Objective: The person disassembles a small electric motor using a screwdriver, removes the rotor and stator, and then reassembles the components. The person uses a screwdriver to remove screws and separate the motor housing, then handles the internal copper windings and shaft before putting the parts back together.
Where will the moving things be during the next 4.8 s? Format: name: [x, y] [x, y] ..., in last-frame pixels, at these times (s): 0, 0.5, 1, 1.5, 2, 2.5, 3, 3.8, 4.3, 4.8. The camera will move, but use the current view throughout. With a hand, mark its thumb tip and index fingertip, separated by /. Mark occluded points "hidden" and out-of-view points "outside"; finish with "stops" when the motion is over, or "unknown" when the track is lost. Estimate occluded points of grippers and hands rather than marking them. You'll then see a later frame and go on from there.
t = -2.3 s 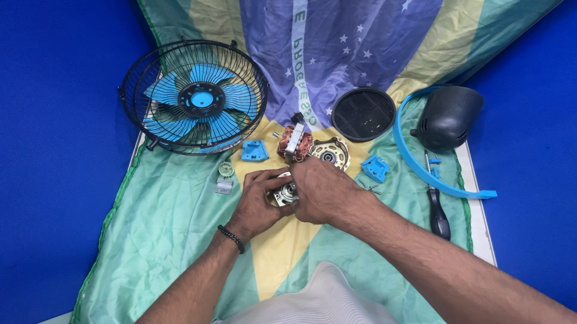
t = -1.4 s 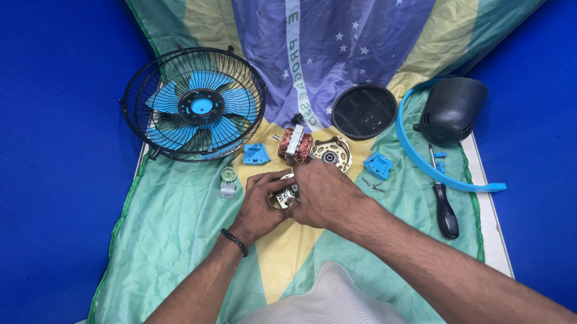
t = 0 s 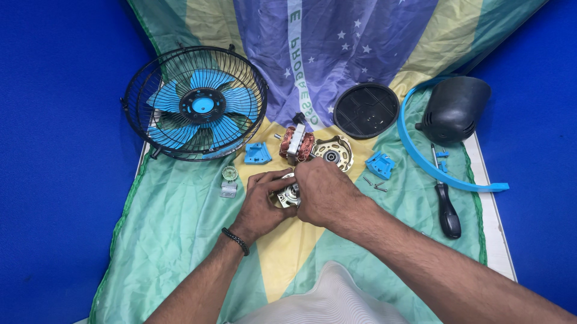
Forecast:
right hand: [304, 206]/[312, 190] [296, 209]/[309, 189] [288, 214]/[311, 190] [289, 211]/[310, 190] [291, 208]/[311, 190] [298, 204]/[312, 190] [291, 211]/[313, 186] [297, 209]/[314, 181] [295, 213]/[316, 194] [296, 214]/[314, 191]

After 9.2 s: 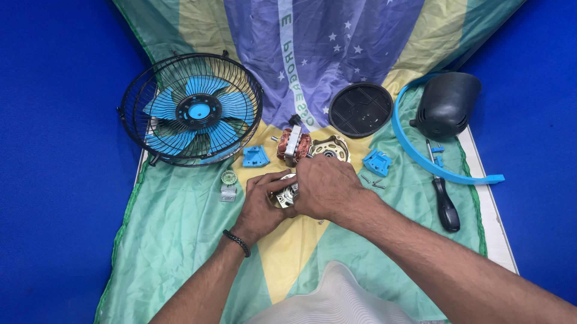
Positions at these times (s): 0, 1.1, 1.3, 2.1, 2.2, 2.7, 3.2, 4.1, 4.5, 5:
metal motor end housing with bracket: [284, 194] [284, 195] [286, 195] [286, 196] [286, 196] [287, 196] [290, 194] [277, 177] [285, 187] [282, 192]
left hand: [299, 216]/[295, 180] [298, 215]/[294, 182] [297, 216]/[294, 182] [299, 215]/[294, 184] [299, 214]/[294, 185] [297, 215]/[294, 184] [302, 220]/[297, 179] [291, 198]/[270, 159] [297, 202]/[281, 174] [299, 213]/[284, 179]
right hand: [291, 214]/[314, 182] [293, 210]/[315, 191] [291, 215]/[313, 190] [306, 209]/[302, 189] [305, 209]/[299, 190] [308, 206]/[311, 193] [304, 208]/[316, 189] [323, 178]/[324, 182] [300, 186]/[307, 195] [300, 201]/[313, 206]

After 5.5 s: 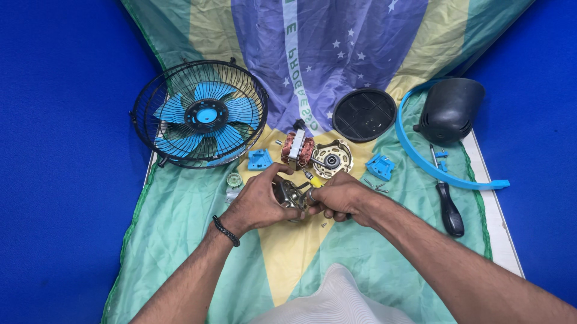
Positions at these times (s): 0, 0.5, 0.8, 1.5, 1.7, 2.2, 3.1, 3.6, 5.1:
metal motor end housing with bracket: [289, 194] [289, 195] [290, 195] [292, 190] [294, 187] [297, 188] [294, 187] [291, 186] [256, 180]
left hand: [302, 217]/[290, 172] [305, 220]/[286, 170] [304, 218]/[286, 170] [302, 202]/[281, 156] [299, 198]/[282, 152] [297, 196]/[282, 167] [296, 197]/[290, 194] [293, 193]/[288, 192] [258, 174]/[254, 171]
right hand: [309, 196]/[311, 208] [307, 208]/[313, 213] [309, 204]/[309, 211] [310, 196]/[307, 206] [307, 194]/[305, 203] [311, 194]/[304, 199] [310, 195]/[302, 201] [305, 196]/[300, 199] [321, 200]/[324, 188]

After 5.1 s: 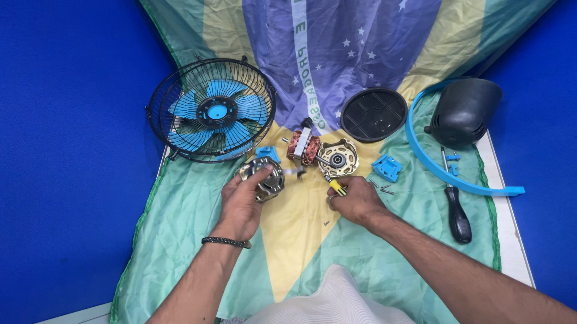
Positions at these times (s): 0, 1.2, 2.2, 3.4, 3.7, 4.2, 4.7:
yellow and black screwdriver: [336, 186] [312, 181] [306, 186] stops
left hand: [267, 172]/[264, 168] [282, 176]/[271, 167] [288, 170]/[277, 156] [286, 169]/[276, 157] [283, 173]/[274, 160] [284, 174]/[274, 163] [287, 177]/[276, 165]
right hand: [330, 201]/[333, 189] [314, 193]/[314, 173] [312, 190]/[313, 188] [312, 192]/[308, 189] [311, 191]/[307, 190] [311, 187]/[307, 190] [314, 187]/[310, 193]

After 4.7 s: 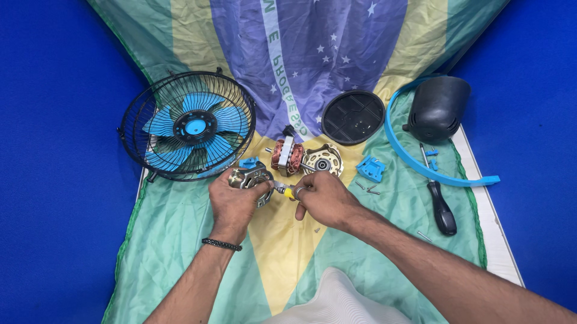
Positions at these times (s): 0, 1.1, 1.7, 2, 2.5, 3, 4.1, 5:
metal motor end housing with bracket: [252, 181] [255, 177] [258, 172] [258, 171] [257, 172] [255, 175] [256, 175] [260, 184]
yellow and black screwdriver: [290, 193] [294, 190] [301, 188] [299, 183] [293, 182] [294, 182] [295, 181] [298, 183]
right hand: [299, 192]/[295, 198] [300, 189]/[298, 198] [305, 182]/[297, 191] [302, 192]/[301, 182] [301, 183]/[303, 181] [294, 189]/[297, 179] [303, 180]/[298, 179] [299, 196]/[303, 179]

